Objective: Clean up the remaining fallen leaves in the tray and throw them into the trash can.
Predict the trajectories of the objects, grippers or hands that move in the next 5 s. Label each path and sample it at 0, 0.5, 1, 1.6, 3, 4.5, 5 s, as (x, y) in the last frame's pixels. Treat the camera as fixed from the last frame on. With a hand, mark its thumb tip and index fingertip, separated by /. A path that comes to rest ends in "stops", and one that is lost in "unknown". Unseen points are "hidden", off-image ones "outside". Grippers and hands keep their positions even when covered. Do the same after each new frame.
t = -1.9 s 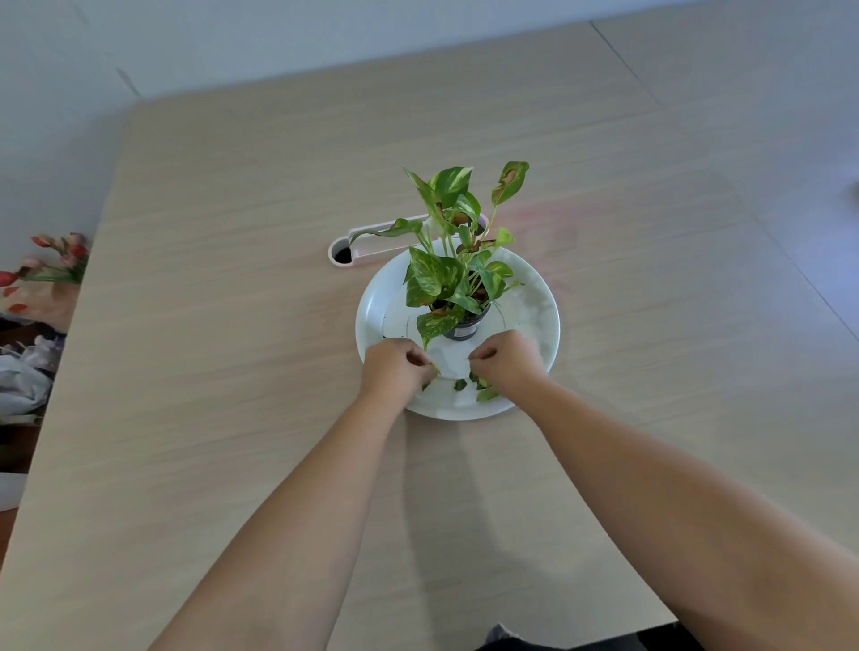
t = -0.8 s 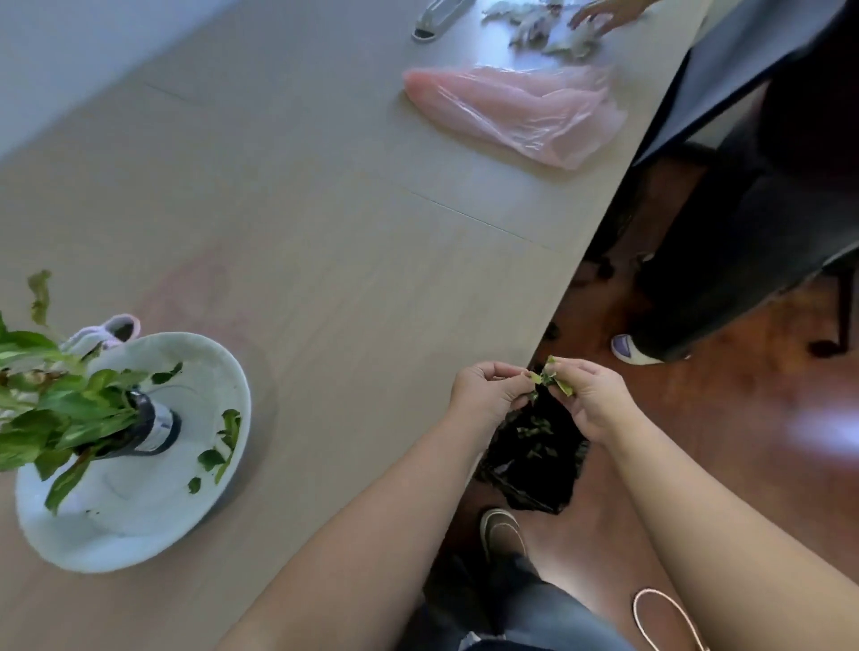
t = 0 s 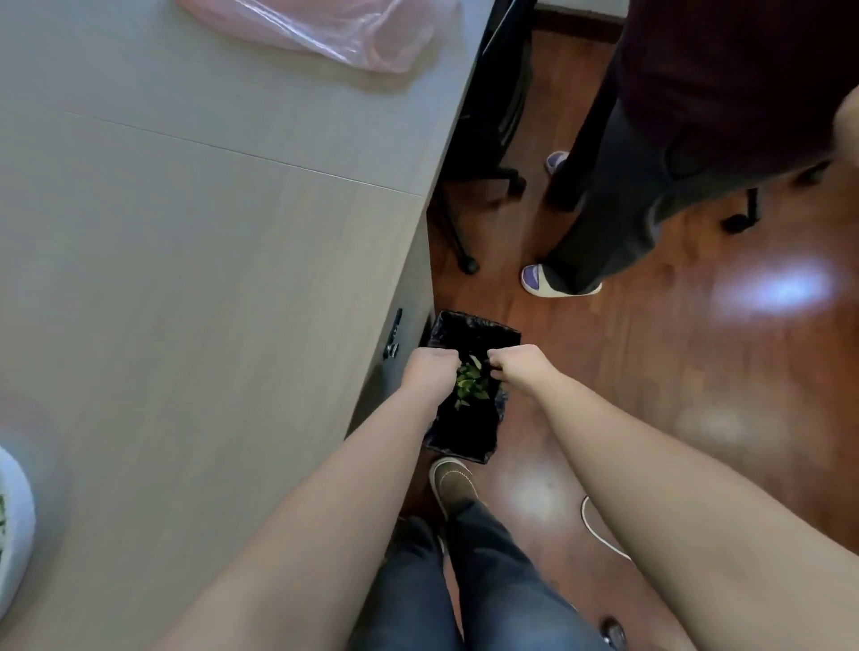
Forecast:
round white tray: (11, 530) (11, 530) (11, 530) outside outside stops
small round green leaf: outside outside outside outside outside outside (215, 404)
bunch of green leaf scraps: (12, 526) (12, 526) (12, 526) (12, 526) (36, 587) (17, 515) (242, 387)
right hand: (491, 356)/(490, 361) (398, 302)/(376, 291) (89, 412)/(65, 420) outside outside outside (212, 398)/(202, 395)

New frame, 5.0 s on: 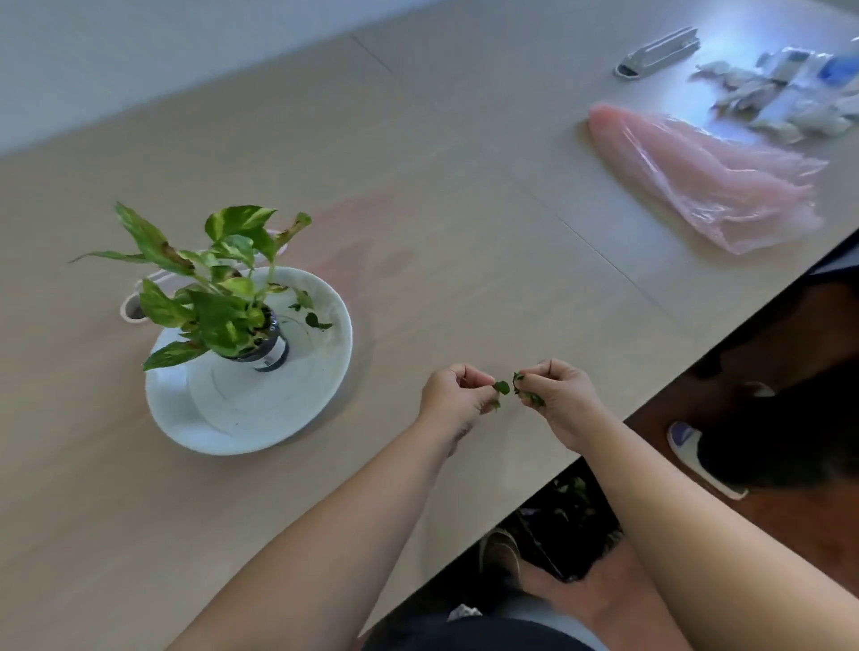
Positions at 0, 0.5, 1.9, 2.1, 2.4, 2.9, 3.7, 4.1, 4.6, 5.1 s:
round white tray: (250, 361) (250, 361) (250, 361) (250, 361) (249, 363) (250, 351) (254, 338) stops
small round green leaf: (501, 388) (658, 480) hidden hidden hidden hidden hidden hidden hidden hidden
bunch of green leaf scraps: (526, 391) (670, 489) hidden hidden hidden hidden hidden hidden hidden hidden
curled dark green leaf: (317, 321) (317, 321) (317, 321) (317, 321) (317, 321) (317, 321) (317, 321) (288, 373) (284, 383) (305, 380)
small pale green leaf sprig: (302, 299) (302, 299) (302, 299) (302, 299) (302, 299) (302, 299) hidden hidden hidden (330, 333)
left hand: (494, 399)/(491, 391) (657, 481)/(664, 477) (347, 382)/(361, 387) (319, 400)/(332, 400) (273, 428)/(282, 424) (204, 435)/(210, 435) (257, 390)/(267, 376) (270, 388)/(293, 358) (272, 385)/(282, 378) (310, 377)/(316, 372)
right hand: (517, 386)/(526, 383) (674, 481)/(684, 479) (453, 341)/(444, 339) (397, 346)/(391, 341) (356, 333)/(335, 329) (318, 361)/(314, 361) (282, 381)/(284, 381) (301, 349)/(296, 344) (285, 333)/(269, 337) (312, 330)/(309, 325)

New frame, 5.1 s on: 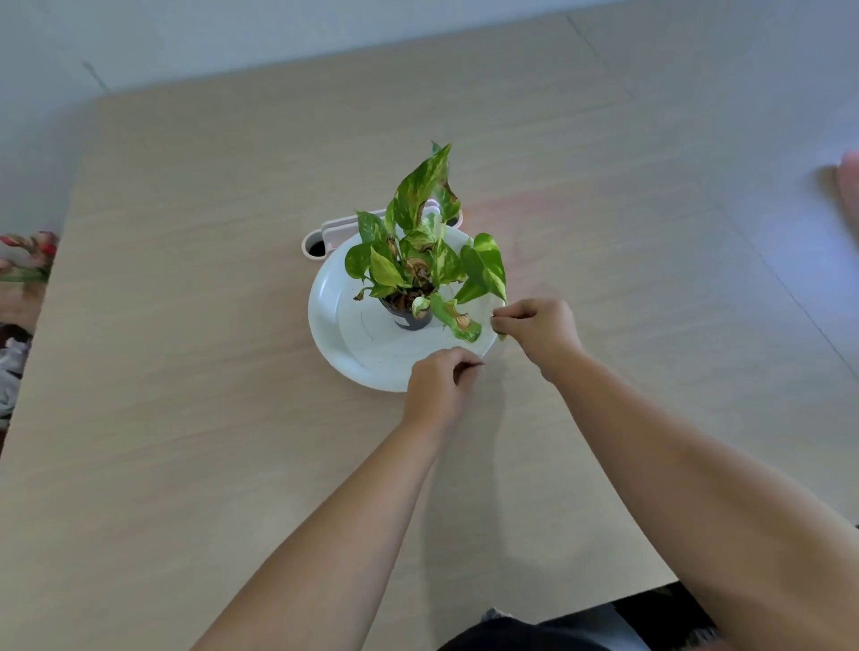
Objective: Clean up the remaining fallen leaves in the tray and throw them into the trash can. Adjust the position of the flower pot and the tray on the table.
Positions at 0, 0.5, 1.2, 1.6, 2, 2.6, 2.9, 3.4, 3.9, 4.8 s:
round white tray: (407, 307) (407, 307) (407, 307) (407, 307) (407, 307) (407, 307) (407, 307) (412, 308) (406, 336) (405, 337)
curled dark green leaf: (463, 368) (649, 442) hidden hidden hidden hidden hidden hidden hidden hidden
small pale green leaf sprig: (499, 329) (709, 448) outside hidden hidden hidden hidden hidden hidden hidden
left hand: (475, 369)/(481, 365) (679, 467)/(685, 465) (849, 617)/(831, 614) (827, 614)/(814, 606) (780, 496)/(786, 504) (445, 388)/(451, 399) (351, 378)/(353, 379) (341, 368)/(319, 359) (309, 369)/(307, 359) (370, 370)/(372, 352)
right hand: (494, 323)/(493, 318) (714, 436)/(719, 428) (852, 640)/outside (856, 636)/(828, 637) outside (590, 389)/(568, 385) (509, 361)/(509, 352) (489, 346)/(487, 330) (496, 313)/(484, 297) (443, 321)/(437, 311)

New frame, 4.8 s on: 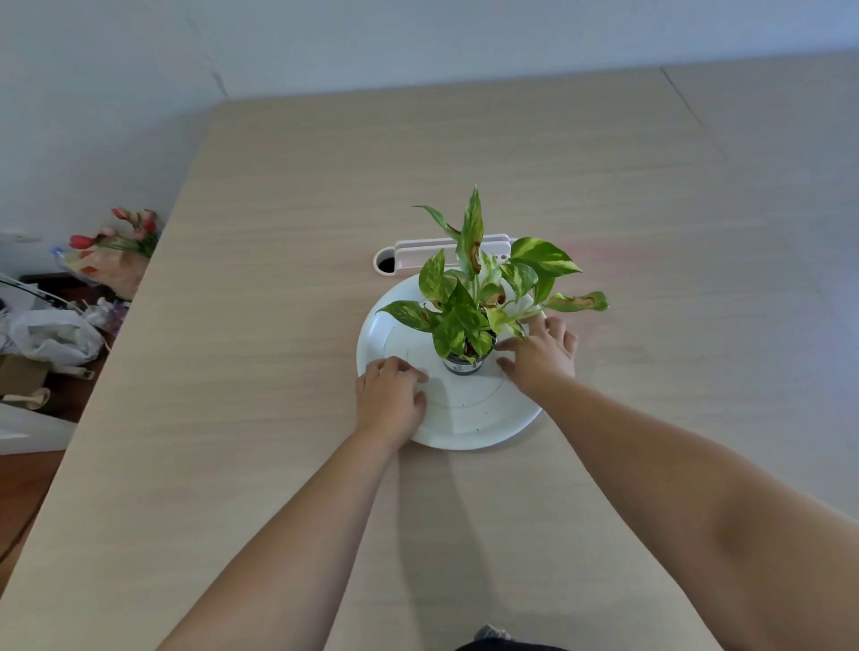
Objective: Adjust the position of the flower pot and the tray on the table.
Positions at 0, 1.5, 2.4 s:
round white tray: (455, 362) (458, 356) (454, 331)
potted pothos plant: (470, 311) (471, 303) (465, 282)
left hand: (421, 391)/(425, 373) (379, 396)/(371, 360) (382, 377)/(367, 334)
right hand: (499, 355)/(494, 344) (555, 375)/(547, 349) (524, 364)/(534, 321)

